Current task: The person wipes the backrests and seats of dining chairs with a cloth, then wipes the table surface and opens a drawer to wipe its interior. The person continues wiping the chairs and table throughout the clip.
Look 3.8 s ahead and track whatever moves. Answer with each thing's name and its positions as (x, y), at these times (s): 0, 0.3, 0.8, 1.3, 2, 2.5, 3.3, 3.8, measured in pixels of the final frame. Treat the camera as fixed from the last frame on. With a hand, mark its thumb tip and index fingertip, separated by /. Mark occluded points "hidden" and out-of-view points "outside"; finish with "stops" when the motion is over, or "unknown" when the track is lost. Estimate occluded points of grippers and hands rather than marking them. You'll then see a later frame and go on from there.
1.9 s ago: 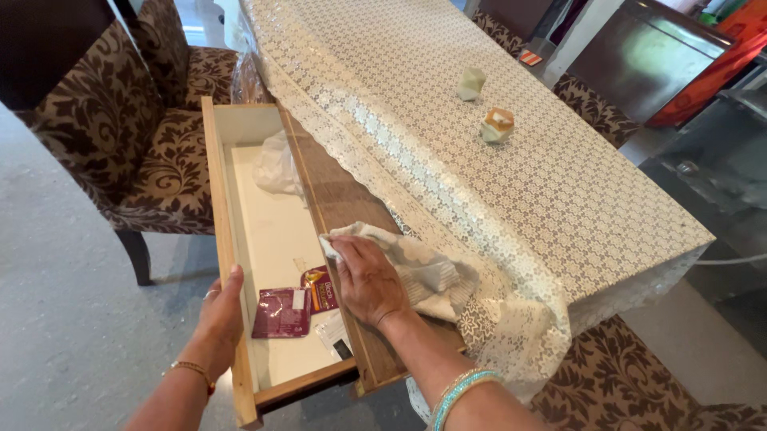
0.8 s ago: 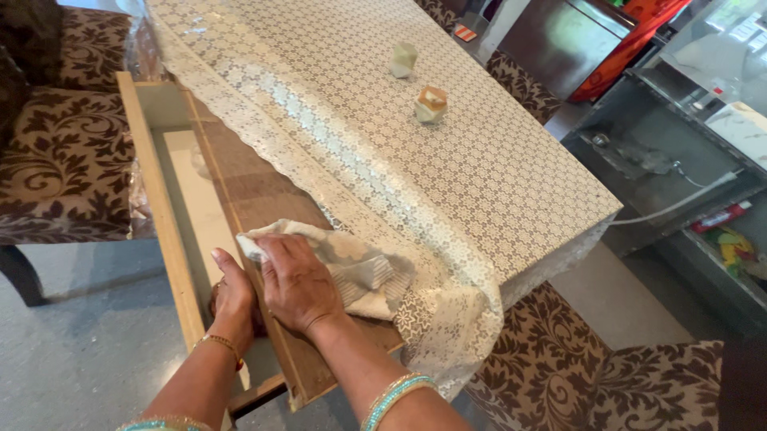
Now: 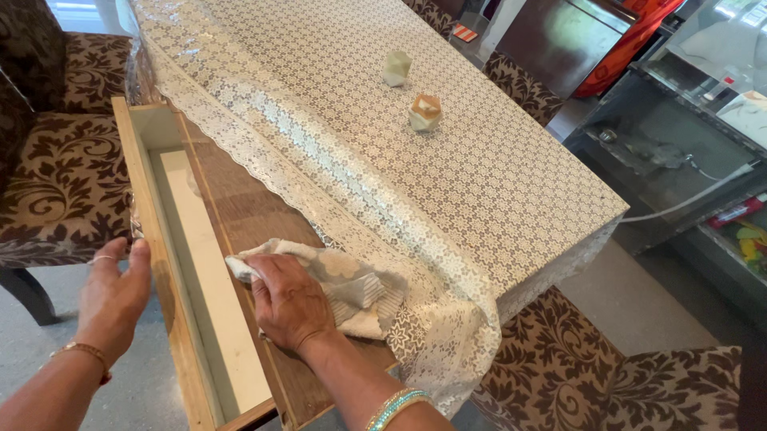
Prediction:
beige cleaning cloth: (336, 281) (331, 279) (324, 264) (319, 262) (324, 262) (297, 271) (262, 174) (226, 197)
left hand: (138, 246)/(120, 244) (169, 255)/(155, 247) (185, 268)/(156, 251) (196, 228)/(225, 250) (190, 223)/(227, 238) (167, 225)/(211, 252) (136, 171)/(179, 199) (113, 212)/(153, 235)
right hand: (257, 279)/(249, 262) (249, 273)/(240, 256) (242, 251)/(234, 238) (245, 245)/(240, 233) (227, 279)/(227, 267) (232, 336)/(218, 321) (189, 190)/(183, 184) (189, 270)/(196, 271)

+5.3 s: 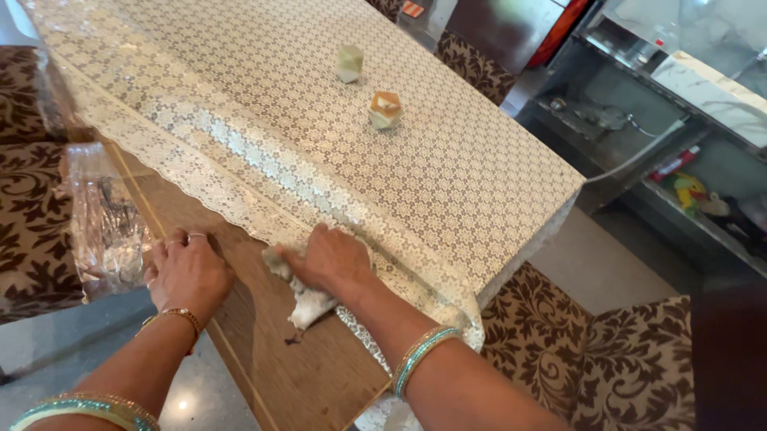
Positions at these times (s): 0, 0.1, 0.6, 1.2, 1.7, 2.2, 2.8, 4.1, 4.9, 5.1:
beige cleaning cloth: (304, 296) (304, 307) (312, 301) (300, 337) (389, 306) (353, 352) (277, 416) (224, 319) outside outside
lace tablecloth: (330, 150) (330, 150) (339, 140) (345, 139) (329, 133) (332, 131) (324, 159) outside stops
left hand: (222, 267)/(199, 241) (222, 272)/(205, 243) (179, 261)/(184, 286) (245, 251)/(228, 265) (291, 266)/(286, 279) (308, 247)/(288, 278) (148, 323)/(167, 328) (189, 343)/(179, 349) outside outside
right hand: (285, 256)/(321, 252) (281, 274)/(311, 268) (292, 258)/(295, 256) (277, 276)/(296, 254) (390, 259)/(395, 250) (315, 315)/(323, 306) (210, 407)/(230, 403) (242, 318)/(232, 301) outside outside

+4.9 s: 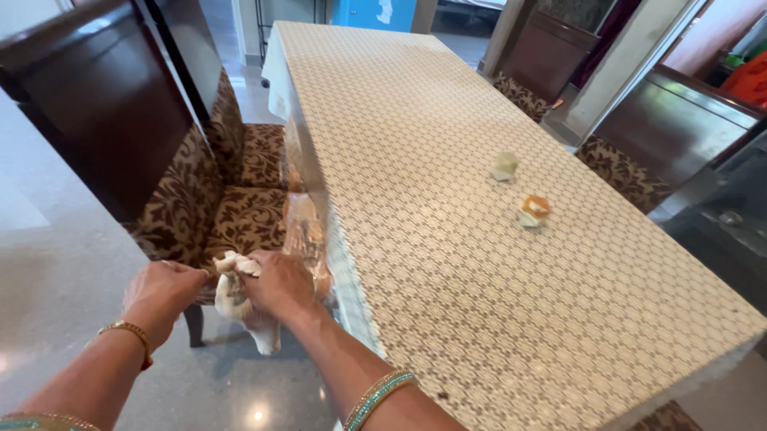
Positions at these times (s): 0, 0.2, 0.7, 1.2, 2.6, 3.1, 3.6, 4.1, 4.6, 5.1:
beige cleaning cloth: (242, 299) (200, 273) (120, 209) (104, 129) (2, 137) outside outside outside outside outside
dark wooden chair with floral upholstery: (174, 198) (174, 198) (174, 198) (164, 200) (141, 219) (85, 251) (4, 281) (18, 270) (27, 277) (11, 301)
left hand: (203, 274)/(199, 281) (155, 239)/(154, 242) (65, 147)/(51, 121) (66, 110)/(21, 84) (16, 170)/outside outside outside outside outside outside
right hand: (235, 273)/(246, 265) (196, 249)/(208, 236) (112, 167)/(113, 158) (110, 72)/(127, 89) outside/(56, 131) outside outside outside outside outside

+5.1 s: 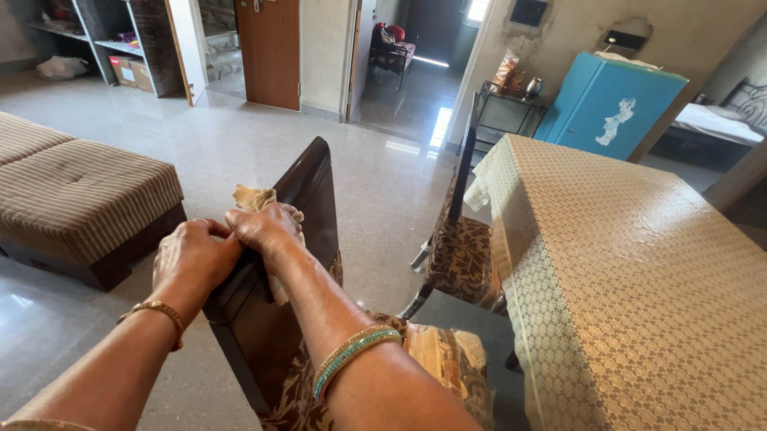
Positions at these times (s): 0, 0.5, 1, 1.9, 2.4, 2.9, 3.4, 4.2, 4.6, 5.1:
beige cleaning cloth: (264, 210) (270, 213) (252, 225) (209, 225) (192, 240) (194, 255) (261, 202) (281, 214) (277, 244) (271, 248)
dark wooden chair with floral upholstery: (300, 323) (293, 319) (283, 329) (264, 295) (261, 302) (275, 294) (291, 277) (270, 262) (287, 278) (290, 289)
left hand: (241, 232)/(227, 233) (253, 276)/(230, 262) (224, 290)/(199, 283) (141, 217)/(139, 225) (157, 200)/(167, 233) (201, 210)/(187, 203) (248, 173)/(248, 160) (283, 192)/(280, 171) (279, 196)/(281, 171) (264, 217)/(277, 192)
right hand: (231, 218)/(291, 206) (230, 227)/(295, 210) (191, 233)/(274, 210) (201, 178)/(235, 196) (174, 240)/(177, 218) (197, 242)/(206, 238) (256, 196)/(260, 184) (287, 201)/(293, 206) (283, 233)/(291, 239) (278, 237)/(286, 243)

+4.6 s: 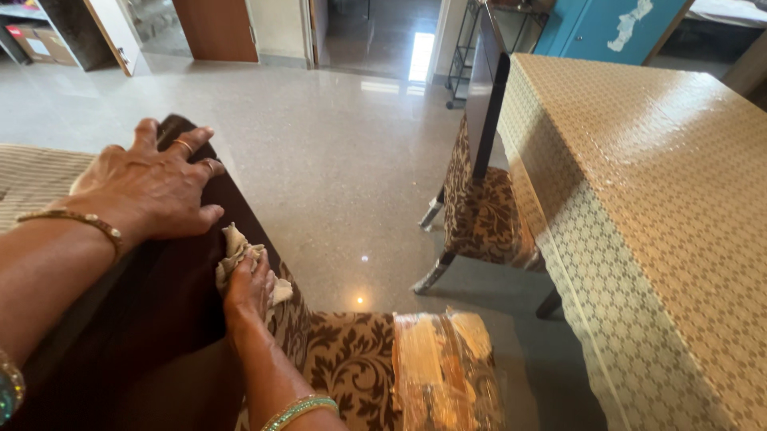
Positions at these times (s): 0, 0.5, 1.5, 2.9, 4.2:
beige cleaning cloth: (246, 263) (233, 280) (247, 429) (216, 259) (237, 223)
dark wooden chair with floral upholstery: (258, 341) (261, 377) outside (286, 357) (279, 315)
left hand: (217, 213)/(216, 168) (192, 263)/(210, 210) (193, 332)/(206, 252) (219, 234)/(205, 174) (236, 206)/(212, 144)
right hand: (249, 249)/(267, 250) (239, 265)/(257, 263) (272, 421)/(286, 393) (208, 216)/(239, 203) (184, 178)/(223, 147)

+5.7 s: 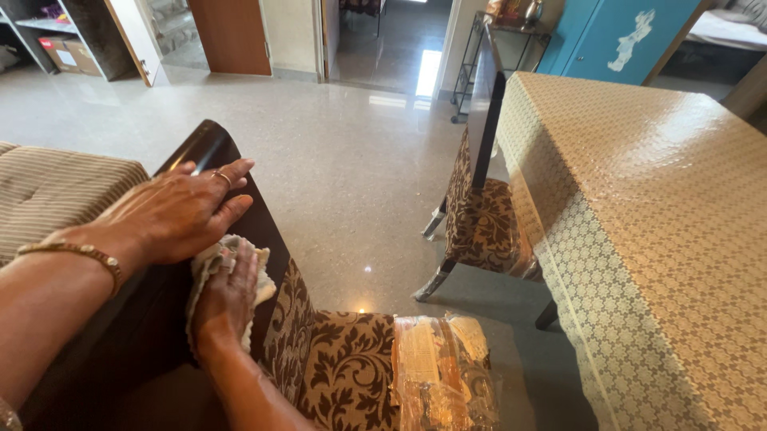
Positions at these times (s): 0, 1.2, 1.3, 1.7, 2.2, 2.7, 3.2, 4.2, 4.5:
beige cleaning cloth: (228, 278) outside outside outside outside outside outside outside (184, 411)
dark wooden chair with floral upholstery: (276, 329) outside outside outside outside outside outside outside outside
left hand: (248, 204)/(240, 175) outside outside outside outside outside outside outside/(134, 403) (226, 393)/(186, 265)
right hand: (227, 249)/(247, 237) outside unknown

